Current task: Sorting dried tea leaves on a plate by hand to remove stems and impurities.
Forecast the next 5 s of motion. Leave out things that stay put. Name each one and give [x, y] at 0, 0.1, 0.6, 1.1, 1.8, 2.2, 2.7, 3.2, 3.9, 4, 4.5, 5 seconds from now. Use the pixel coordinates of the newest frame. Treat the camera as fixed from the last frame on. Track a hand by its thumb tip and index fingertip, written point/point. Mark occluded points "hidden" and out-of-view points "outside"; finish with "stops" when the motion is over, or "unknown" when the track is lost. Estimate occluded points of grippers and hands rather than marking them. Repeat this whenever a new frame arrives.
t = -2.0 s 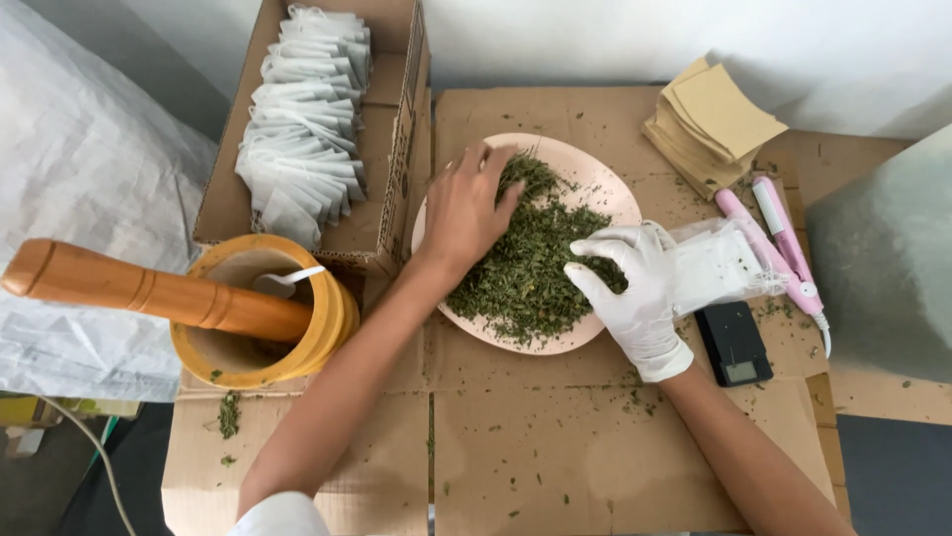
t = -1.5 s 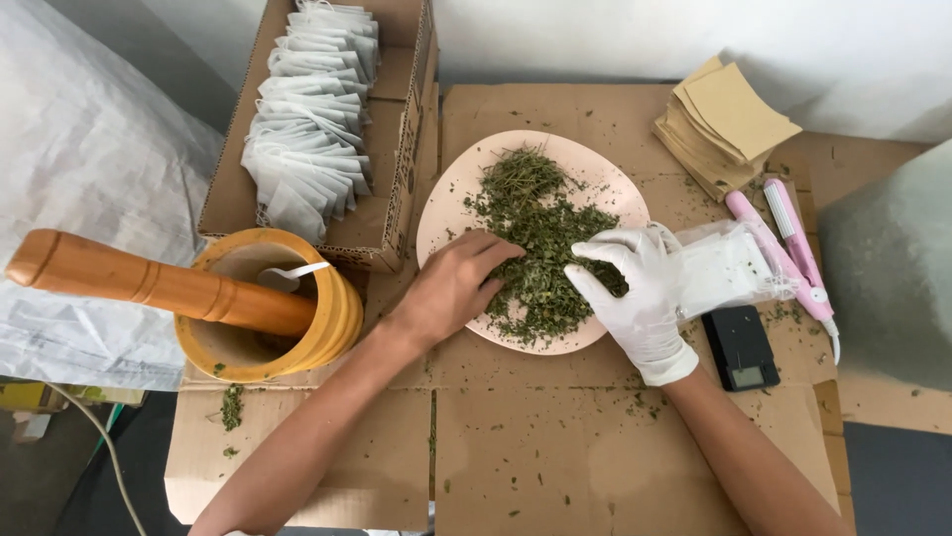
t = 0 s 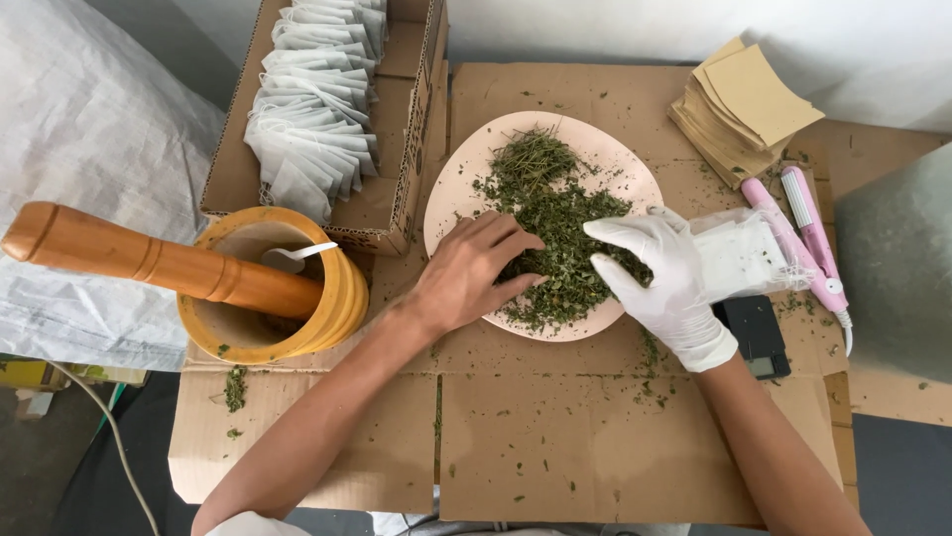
left hand: [535, 277]/[538, 251] [535, 281]/[538, 251] [528, 263]/[541, 259] [521, 273]/[496, 236] [501, 257]/[534, 234] [492, 254]/[531, 237] [533, 279]/[552, 242] [523, 261]/[545, 237] [512, 275]/[538, 244] [512, 277]/[541, 246] [521, 253]/[537, 220] [519, 272]/[538, 244]
right hand: [589, 256]/[585, 231] [589, 262]/[586, 233] [592, 254]/[585, 244] [595, 246]/[584, 231] [585, 253]/[577, 236] [588, 252]/[579, 231] [563, 263]/[560, 225] [587, 251]/[588, 203] [598, 248]/[595, 211] [595, 244]/[594, 204] [570, 244]/[558, 206] [578, 253]/[567, 215]

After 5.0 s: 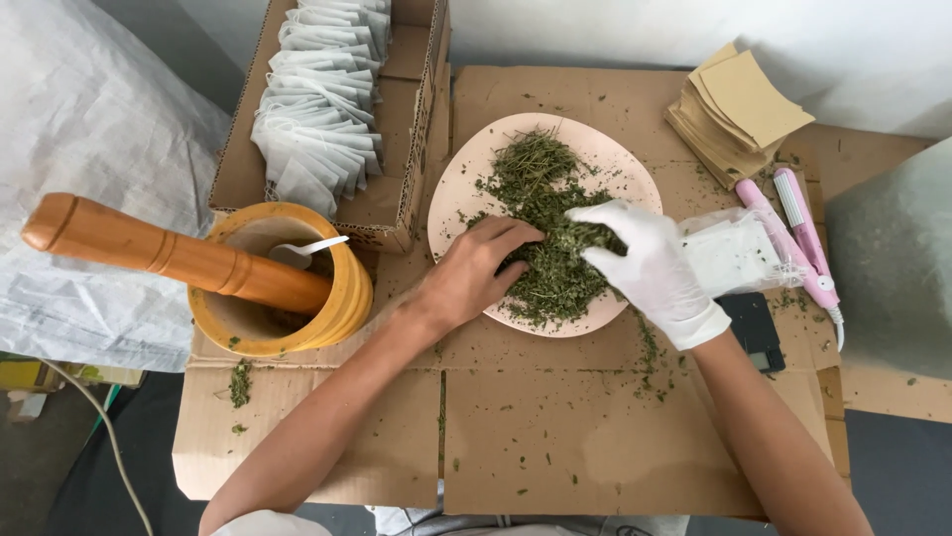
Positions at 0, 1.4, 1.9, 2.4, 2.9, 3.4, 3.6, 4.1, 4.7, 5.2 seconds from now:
small heap of tea stems: [533, 158] [533, 158] [533, 158] [540, 158] [544, 156] [545, 142] [545, 145] [544, 144] [535, 145] [535, 145]
left hand: [521, 268]/[540, 241] [546, 282]/[540, 263] [531, 258]/[540, 263] [525, 153]/[521, 148] [537, 171]/[545, 146] [534, 152]/[543, 133] [537, 158]/[546, 126] [537, 189]/[554, 160] [543, 182]/[551, 156] [538, 273]/[537, 220]
right hand: [580, 249]/[568, 212] [558, 278]/[561, 272] [560, 279]/[563, 257] [565, 274]/[573, 249] [564, 276]/[571, 250] [563, 278]/[568, 251] [563, 278]/[568, 253] [564, 277]/[568, 252] [566, 276]/[570, 254] [571, 265]/[582, 217]

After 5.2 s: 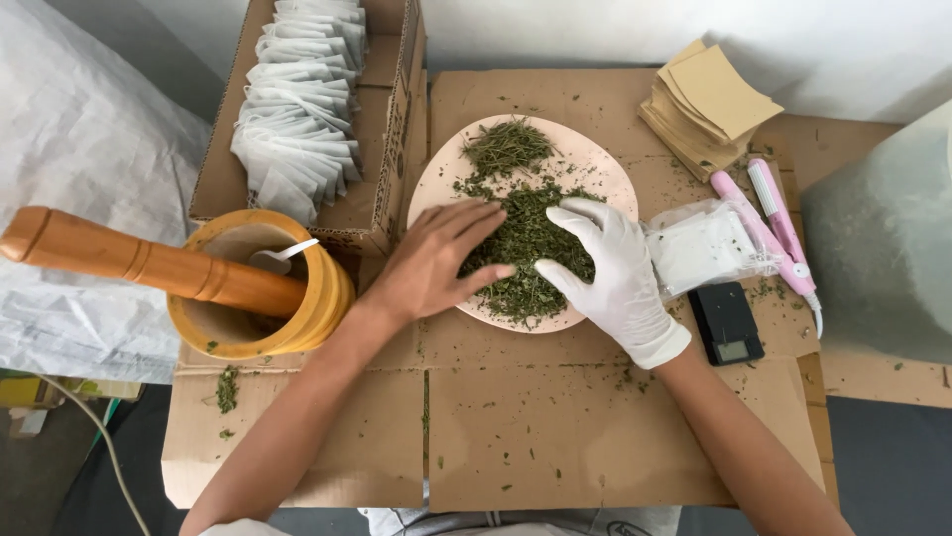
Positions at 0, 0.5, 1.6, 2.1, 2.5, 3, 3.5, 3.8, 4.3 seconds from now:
pile of dried green tea leaves: [525, 250] [522, 250] [516, 241] [520, 234] [517, 248] [517, 248] [517, 248] [516, 251] [503, 251]
left hand: [509, 270]/[507, 218] [495, 266]/[511, 239] [471, 251]/[479, 241] [474, 244]/[482, 231] [492, 264]/[495, 262] [489, 162]/[485, 165] [493, 158]/[488, 151] [495, 276]/[495, 227] [456, 219]/[485, 182]
right hand: [539, 260]/[547, 212] [540, 234]/[528, 209] [505, 275]/[507, 260] [499, 269]/[507, 266] [517, 262]/[519, 256] [563, 234]/[572, 220] [549, 243]/[558, 226] [521, 271]/[524, 229] [497, 264]/[505, 210]

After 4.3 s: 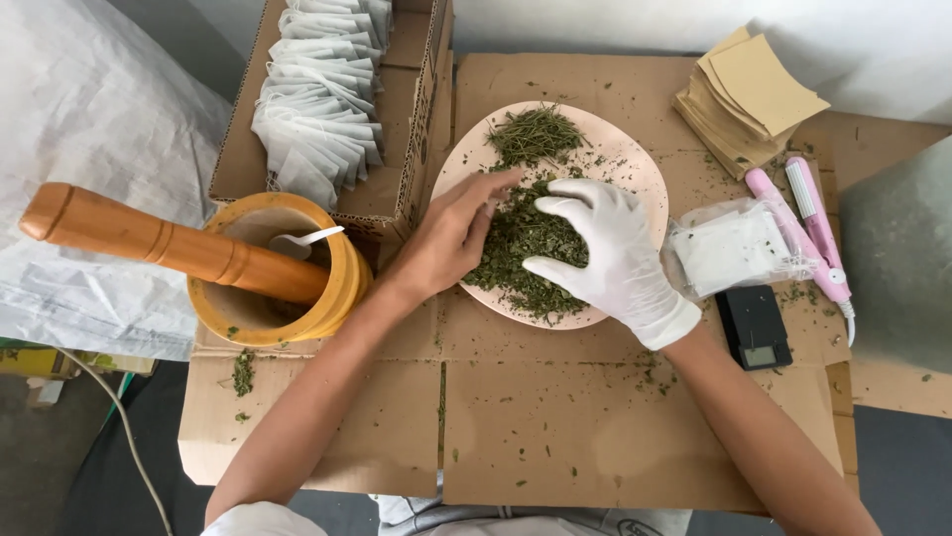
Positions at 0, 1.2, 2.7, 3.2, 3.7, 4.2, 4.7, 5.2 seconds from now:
pile of dried green tea leaves: [533, 247] [545, 249] [560, 248] [553, 249] [553, 249] [553, 249] [554, 252] [546, 249]
left hand: [484, 212]/[517, 174] [502, 227]/[527, 213] [539, 251]/[542, 216] [559, 244]/[558, 236] [539, 187]/[540, 186] [527, 147]/[524, 137] [532, 251]/[544, 228] [530, 241]/[545, 212]
right hand: [525, 260]/[537, 205] [563, 225]/[534, 211] [576, 235]/[572, 221] [554, 243]/[553, 223] [575, 223]/[586, 176] [597, 224]/[598, 203] [575, 229]/[567, 213] [557, 263]/[561, 266]

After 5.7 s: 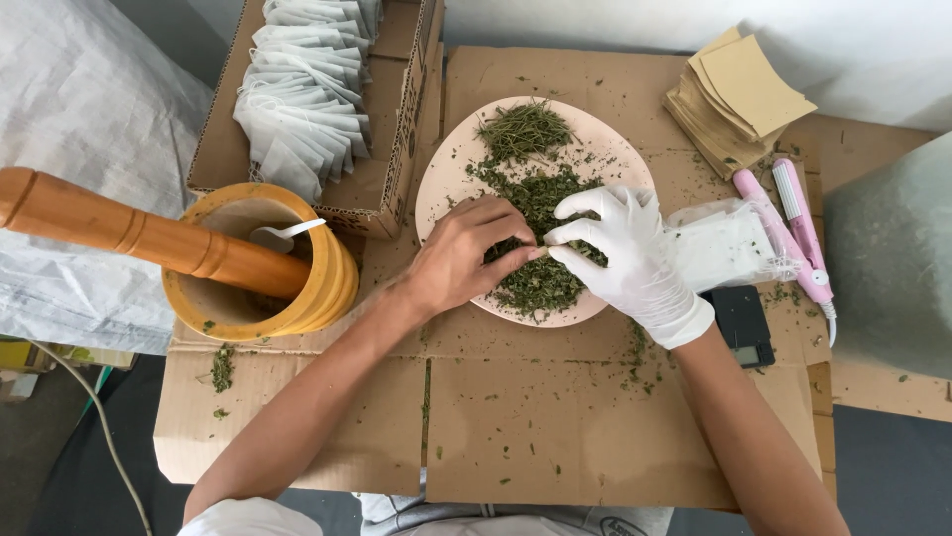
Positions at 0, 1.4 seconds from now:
left hand: [532, 253]/[530, 248] [519, 255]/[524, 217]
right hand: [551, 244]/[554, 241] [560, 228]/[554, 210]

